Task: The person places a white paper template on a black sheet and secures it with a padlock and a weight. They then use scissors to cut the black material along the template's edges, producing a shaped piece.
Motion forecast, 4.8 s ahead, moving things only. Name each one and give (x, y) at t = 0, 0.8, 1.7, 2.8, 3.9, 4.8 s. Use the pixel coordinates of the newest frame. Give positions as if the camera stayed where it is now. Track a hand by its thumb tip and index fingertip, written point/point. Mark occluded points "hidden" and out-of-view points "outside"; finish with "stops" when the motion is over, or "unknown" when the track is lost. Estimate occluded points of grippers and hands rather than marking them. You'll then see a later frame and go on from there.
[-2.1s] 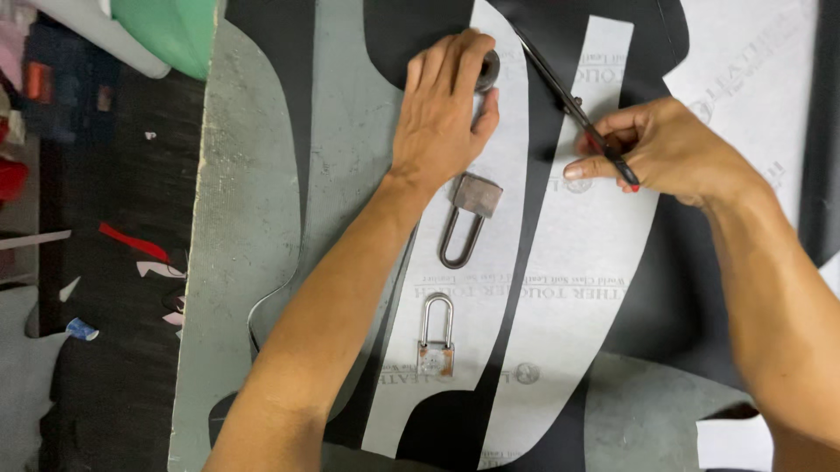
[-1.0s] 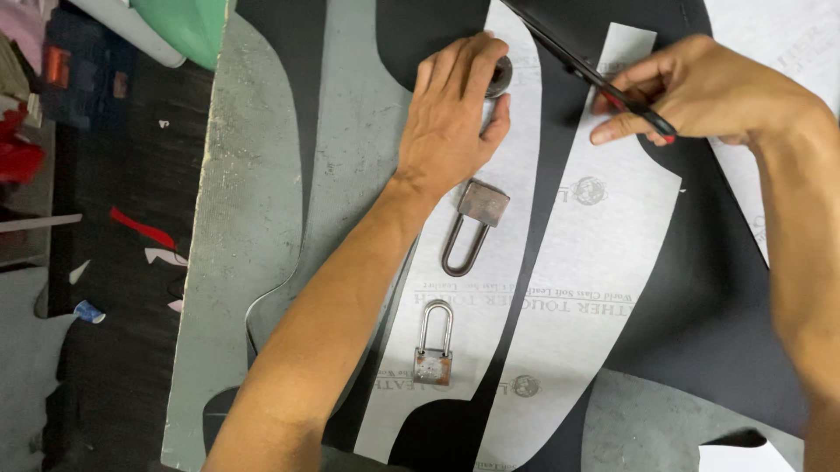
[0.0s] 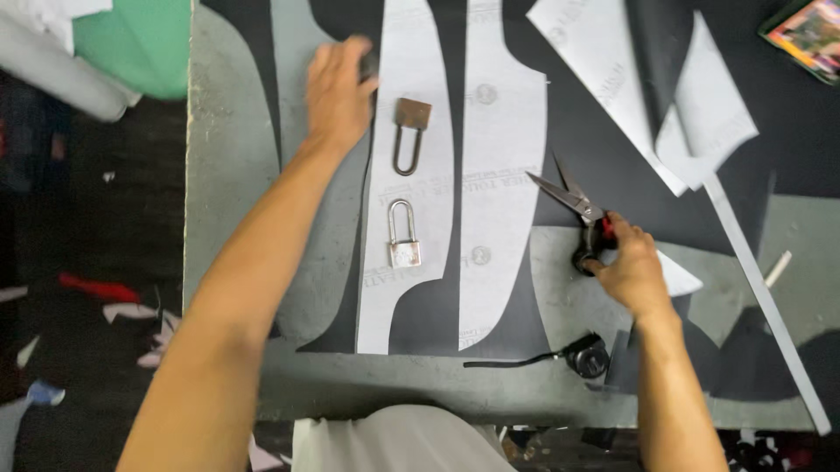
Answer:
silver padlock: (403, 240) (312, 250) (278, 294) (278, 294) (294, 263) (355, 261)
round metal socket weight: (366, 64) (296, 220) (296, 220) (296, 220) (275, 237) (320, 226)
white template piece with pointed top: (413, 184) (413, 184) (413, 184) (355, 206) (376, 190) (376, 190)
left hand: (376, 80)/(368, 48) (327, 271)/(313, 246) (414, 319)/(405, 289) (416, 310)/(421, 273) (295, 220)/(272, 190) (325, 266)/(327, 225)
right hand: (583, 264)/(608, 214) (396, 190)/(392, 165) (552, 225)/(562, 209) (448, 326)/(453, 286) (526, 362)/(533, 339) (588, 397)/(593, 379)

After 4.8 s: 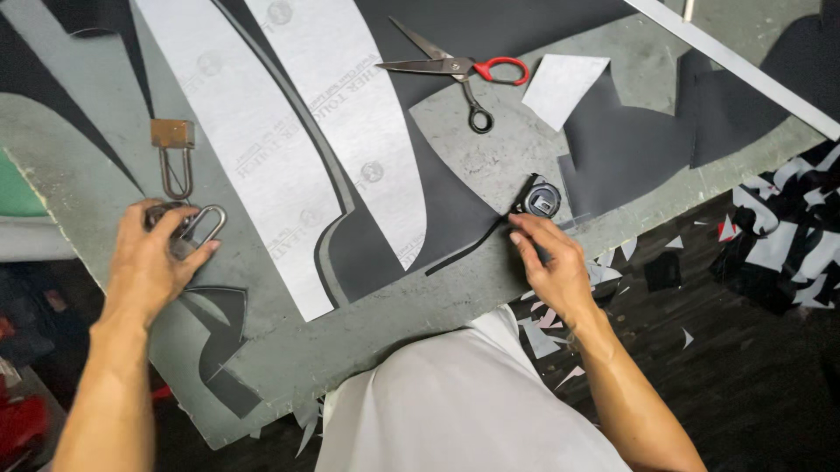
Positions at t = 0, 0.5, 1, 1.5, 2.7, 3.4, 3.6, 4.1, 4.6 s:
red and black scissors: (459, 67) (459, 67) (459, 67) (459, 67) (459, 67) (444, 103) (433, 116) (457, 211) (457, 310)
rusty brown padlock: (173, 151) (173, 151) (173, 151) (173, 151) (251, 70) (279, 42) (264, 51) (264, 51) hidden
silver padlock: (194, 231) (247, 103) (328, 6) (326, 82) stops
round metal socket weight: (163, 218) (229, 113) (291, 119) (354, 124) (368, 182) stops
curved black scrap with thin tail: (223, 307) (223, 307) (223, 307) (223, 307) (251, 219) (253, 224) (192, 228) stops
left hand: (217, 251)/(194, 214) (262, 118)/(244, 117) (347, 22)/(326, 17) (366, 142)/(354, 114) (273, 82)/(228, 44) (329, 69)/(283, 51) (333, 155)/(304, 141) (324, 245)/(322, 228) (343, 261)/(379, 229)
right hand: (515, 238)/(513, 219) (517, 212)/(517, 193) (513, 201)/(514, 183) (503, 193)/(500, 174) (489, 120)/(479, 96) (478, 138)/(467, 87) (483, 149)/(453, 104) (478, 273)/(454, 227) (471, 366)/(461, 344)

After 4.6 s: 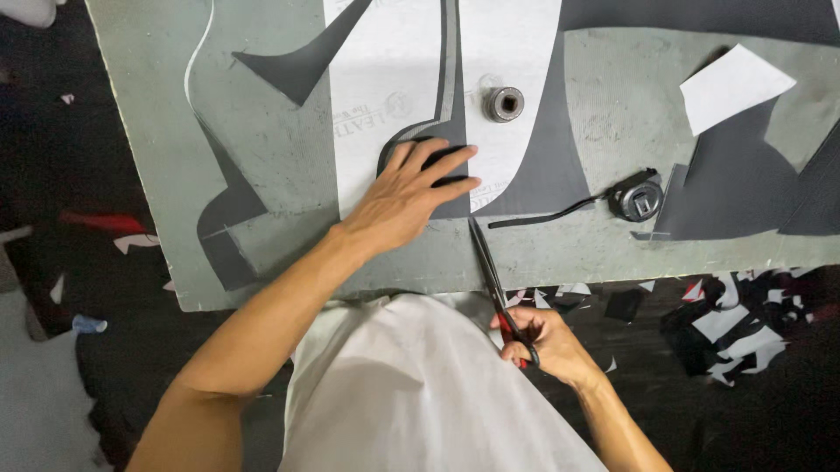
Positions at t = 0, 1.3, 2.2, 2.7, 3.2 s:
red and black scissors: (499, 291) (466, 264) (477, 242) (477, 213) (471, 185)
left hand: (419, 200)/(475, 181) (400, 195)/(473, 153) (445, 221)/(447, 137) (449, 222)/(449, 138) (449, 225)/(453, 144)
right hand: (500, 352)/(494, 327) (451, 319)/(460, 303) (458, 291)/(467, 279) (460, 269)/(469, 258) (461, 251)/(469, 239)

